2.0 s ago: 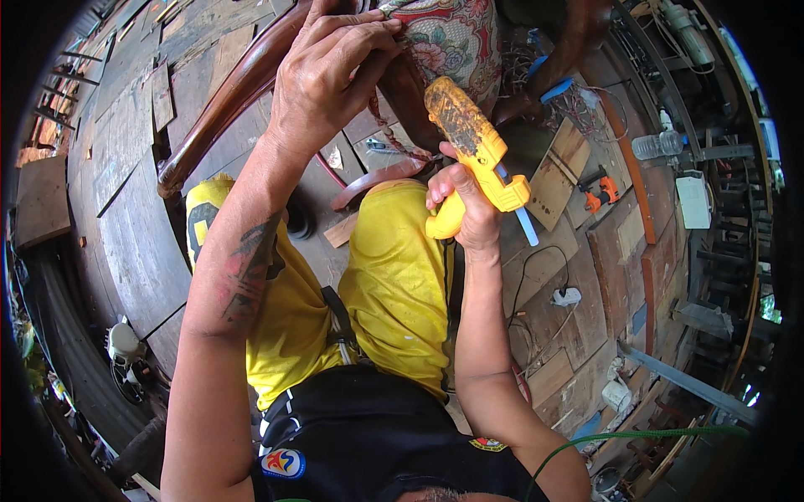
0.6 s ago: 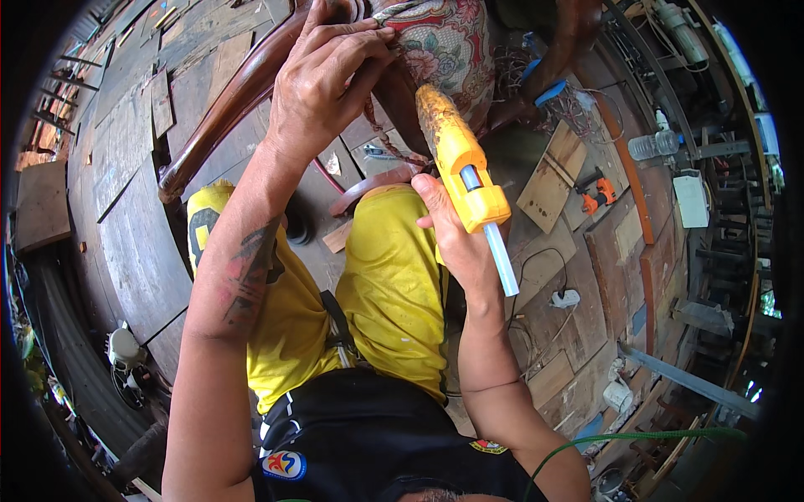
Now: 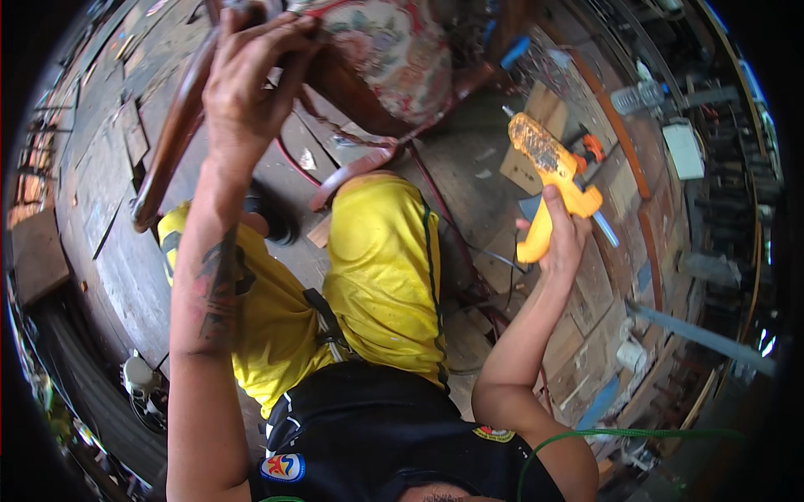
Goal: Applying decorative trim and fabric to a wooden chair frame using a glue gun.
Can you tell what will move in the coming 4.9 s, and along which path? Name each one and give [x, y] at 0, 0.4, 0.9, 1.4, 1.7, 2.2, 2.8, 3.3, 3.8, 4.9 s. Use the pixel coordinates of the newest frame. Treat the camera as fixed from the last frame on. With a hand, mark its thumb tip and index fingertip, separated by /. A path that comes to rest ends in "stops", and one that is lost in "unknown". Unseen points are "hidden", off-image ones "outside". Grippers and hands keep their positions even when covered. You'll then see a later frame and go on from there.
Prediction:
yellow hot glue gun: [553, 173] [540, 197] [525, 180] stops
braided decorative trim cord: [322, 120] [321, 130] [324, 120] [323, 112] [322, 80] [361, 77] [346, 55] [348, 60] [343, 56] [339, 57]
left hand: [298, 48]/[302, 33] [263, 63]/[269, 55] [284, 61]/[283, 52] [302, 55]/[301, 45] [299, 49]/[302, 28] [303, 46]/[314, 22] [300, 48]/[318, 26] [300, 55]/[325, 30] [306, 61]/[327, 34] [322, 55]/[320, 36]
right hand: [541, 183]/[539, 184] [533, 203]/[546, 201] [485, 136]/[489, 130] [300, 103]/[316, 93] [320, 107]/[329, 108] [365, 71]/[360, 68] [379, 75]/[360, 59] [376, 76]/[360, 64] [367, 77]/[353, 64] [354, 85]/[344, 68]

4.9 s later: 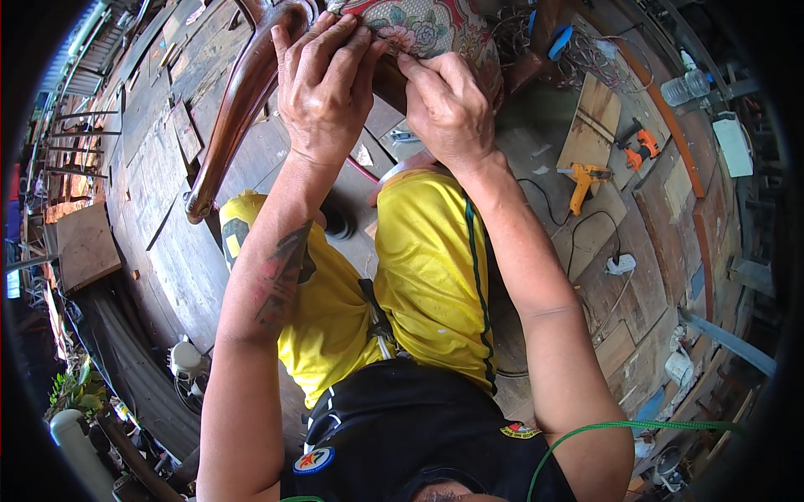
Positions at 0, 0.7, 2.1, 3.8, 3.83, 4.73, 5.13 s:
braided decorative trim cord: [392, 50] [386, 52] [390, 49] [386, 60] [386, 59] [423, 112] [421, 111]
left hand: [375, 48]/[371, 30] [367, 55]/[371, 36] [376, 57]/[385, 40] [376, 70]/[384, 53] [376, 70]/[383, 54] [383, 64]/[385, 53] [384, 70]/[386, 56]
right hand: [409, 78]/[398, 61] [406, 84]/[394, 62] [407, 87]/[392, 64] [407, 94]/[394, 75] [406, 94]/[393, 76] [412, 51]/[389, 35] [407, 39]/[400, 30]

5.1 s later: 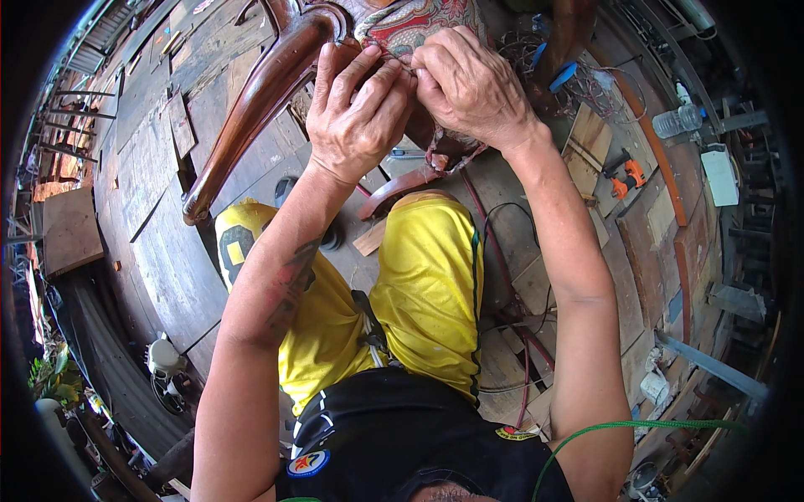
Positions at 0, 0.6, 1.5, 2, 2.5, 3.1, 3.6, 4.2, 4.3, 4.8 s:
braided decorative trim cord: [433, 138] [436, 118] [439, 142] [439, 148] [443, 156] [438, 138] [443, 144] [408, 146] [411, 150] [434, 130]
left hand: [402, 93]/[406, 80] [405, 92]/[410, 78] [387, 76]/[383, 72] [378, 74]/[375, 75] [419, 79]/[412, 71] [404, 86]/[407, 74] [391, 92]/[393, 80] [368, 61]/[360, 60] [366, 67]/[363, 63] [383, 83]/[382, 78]
right hand: [429, 66]/[424, 57] [444, 80]/[452, 80] [502, 262]/[504, 268] [474, 277]/[478, 280] [521, 274]/[521, 272] [599, 283]/[589, 270] [550, 273]/[548, 260] [446, 378]/[446, 379] [452, 370]/[451, 371] [497, 300]/[499, 296]

